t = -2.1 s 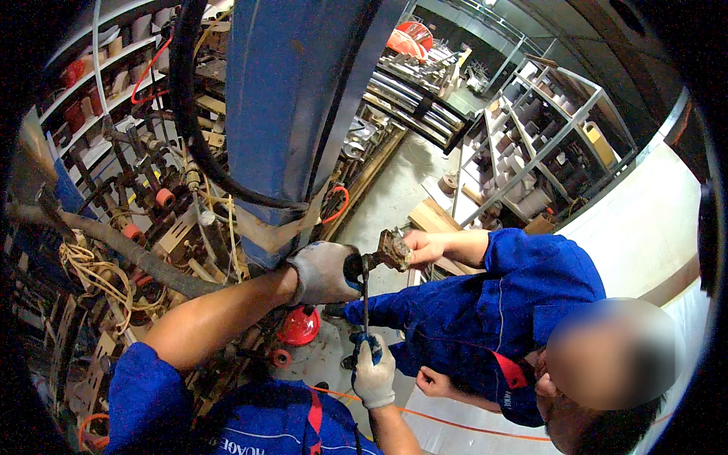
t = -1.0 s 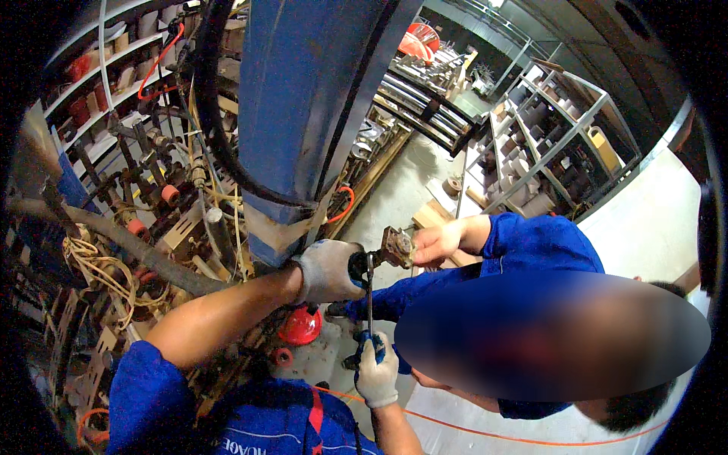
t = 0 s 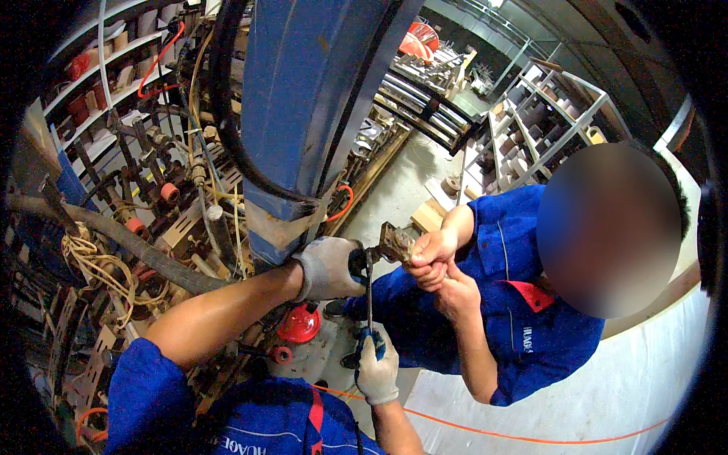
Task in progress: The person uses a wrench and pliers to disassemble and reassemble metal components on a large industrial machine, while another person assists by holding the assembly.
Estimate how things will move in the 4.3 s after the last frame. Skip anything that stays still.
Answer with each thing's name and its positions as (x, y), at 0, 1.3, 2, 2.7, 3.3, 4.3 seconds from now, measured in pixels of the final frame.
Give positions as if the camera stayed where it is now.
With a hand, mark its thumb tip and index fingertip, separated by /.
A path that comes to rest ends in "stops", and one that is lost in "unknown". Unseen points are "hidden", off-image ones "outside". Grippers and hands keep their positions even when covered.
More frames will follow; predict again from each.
steel wrench: (370, 301) (371, 295) (382, 290) (373, 302) (371, 329) (368, 348)
thick hose with metal nozzle assembly: (380, 251) (376, 239) (384, 240) (381, 255) (384, 290) (378, 312)
left hand: (362, 289)/(353, 266) (364, 279)/(355, 257) (355, 306)/(330, 243) (335, 297)/(329, 262) (357, 347)/(337, 276) (358, 348)/(340, 310)
right hand: (364, 339)/(363, 333) (369, 328)/(365, 324) (388, 325)/(383, 321) (378, 339)/(375, 339) (372, 366)/(371, 363) (365, 384)/(367, 380)

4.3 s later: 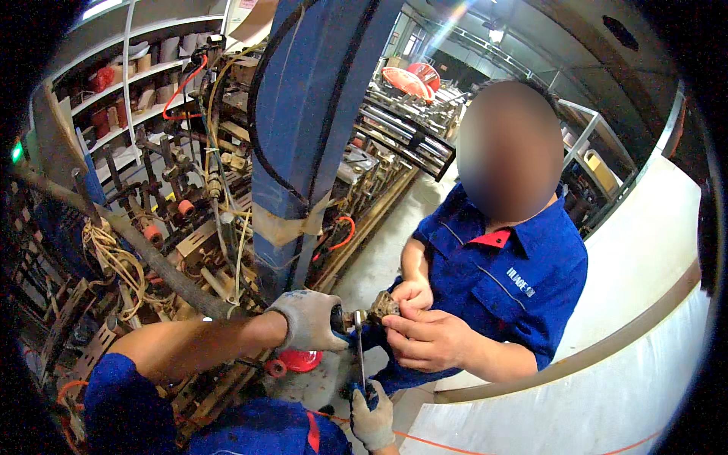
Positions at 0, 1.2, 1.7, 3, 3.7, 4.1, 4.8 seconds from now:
steel wrench: (361, 357) (357, 361) (363, 362) (367, 360) (377, 365) stops
left hand: (347, 347)/(333, 314) (334, 355)/(325, 320) (339, 356)/(327, 323) (340, 354)/(326, 327) (341, 354)/(332, 326) (338, 358)/(336, 326) (336, 359)/(331, 334)

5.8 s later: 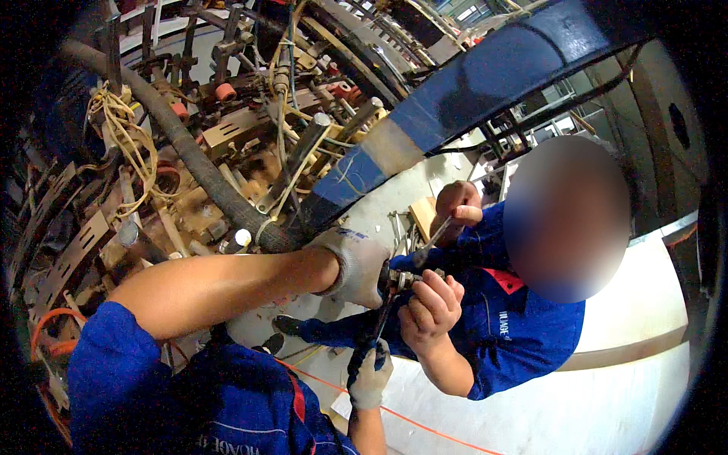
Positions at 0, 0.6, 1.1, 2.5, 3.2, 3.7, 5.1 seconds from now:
steel wrench: (383, 317) (385, 314) (383, 315) (386, 312) (377, 320) (364, 323) (354, 318)
thick hose with metal nozzle assembly: (405, 280) (402, 275) (400, 275) (399, 269) (398, 285) (393, 294) (393, 276)
left hand: (372, 304)/(365, 276) (367, 300)/(361, 271) (363, 298)/(358, 271) (364, 290)/(357, 269) (360, 303)/(356, 279) (354, 308)/(351, 277) (361, 304)/(359, 253)
right hand: (366, 349)/(366, 340) (371, 341)/(364, 337) (371, 342)/(362, 340) (373, 339)/(369, 334) (362, 344)/(359, 342) (350, 349)/(345, 343) (347, 350)/(342, 340)

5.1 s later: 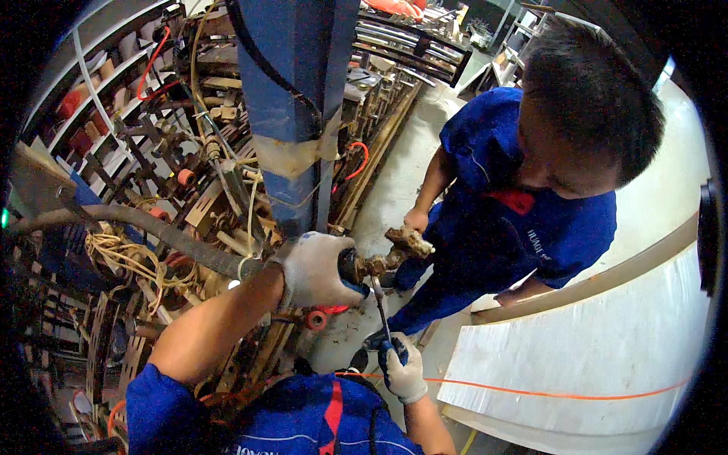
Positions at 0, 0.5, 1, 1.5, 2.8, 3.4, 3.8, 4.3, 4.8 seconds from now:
steel wrench: (383, 315) (384, 316) (382, 308) (373, 306) (375, 307) (382, 305) (380, 304) (388, 301) (387, 302)
thick hose with metal nozzle assembly: (389, 260) (387, 259) (389, 254) (382, 255) (378, 251) (378, 262) (373, 257) (389, 252) (389, 251)
left hand: (361, 303)/(349, 252) (363, 302)/(352, 253) (362, 299)/(348, 249) (356, 296)/(341, 253) (356, 284)/(360, 246) (366, 293)/(363, 250) (361, 291)/(358, 246) (369, 288)/(358, 240) (365, 286)/(362, 252)

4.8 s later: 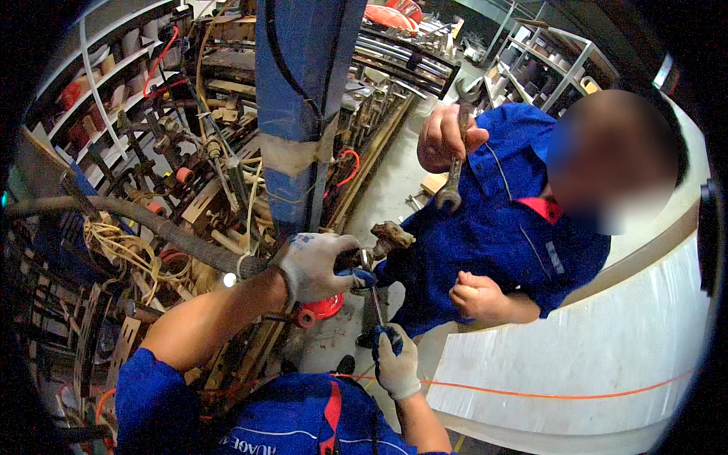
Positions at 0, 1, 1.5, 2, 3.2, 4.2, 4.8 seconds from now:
thick hose with metal nozzle assembly: (378, 249) (376, 251) (353, 260) (367, 257) (376, 249) stops

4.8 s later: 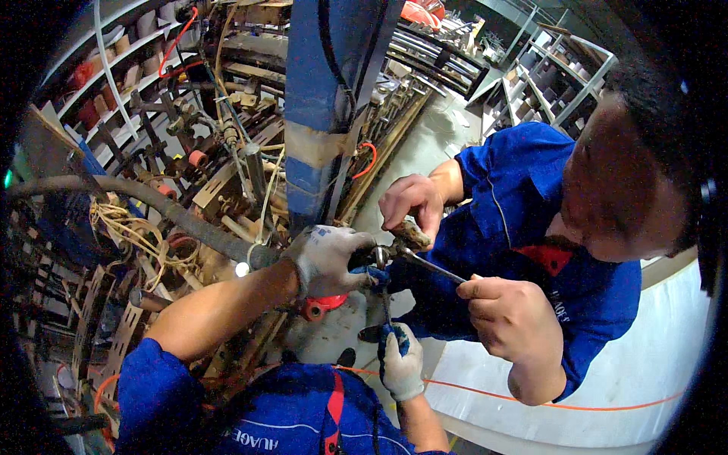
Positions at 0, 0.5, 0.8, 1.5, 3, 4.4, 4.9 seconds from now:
steel wrench: (384, 298) (385, 299) (387, 300) (381, 307) (378, 309) (383, 282) (383, 282)
thick hose with metal nozzle assembly: (395, 248) (396, 249) (396, 249) (391, 258) (387, 259) (380, 227) (375, 232)
left hand: (367, 280)/(371, 246) (369, 285)/(370, 249) (370, 285)/(371, 248) (365, 292)/(366, 258) (366, 288)/(358, 260) (364, 261)/(363, 237) (362, 258)/(363, 237)
right hand: (389, 332)/(383, 332) (390, 333)/(385, 336) (390, 334)/(385, 335) (380, 339)/(376, 340) (377, 340)/(379, 334) (387, 316)/(383, 316) (387, 318)/(387, 314)

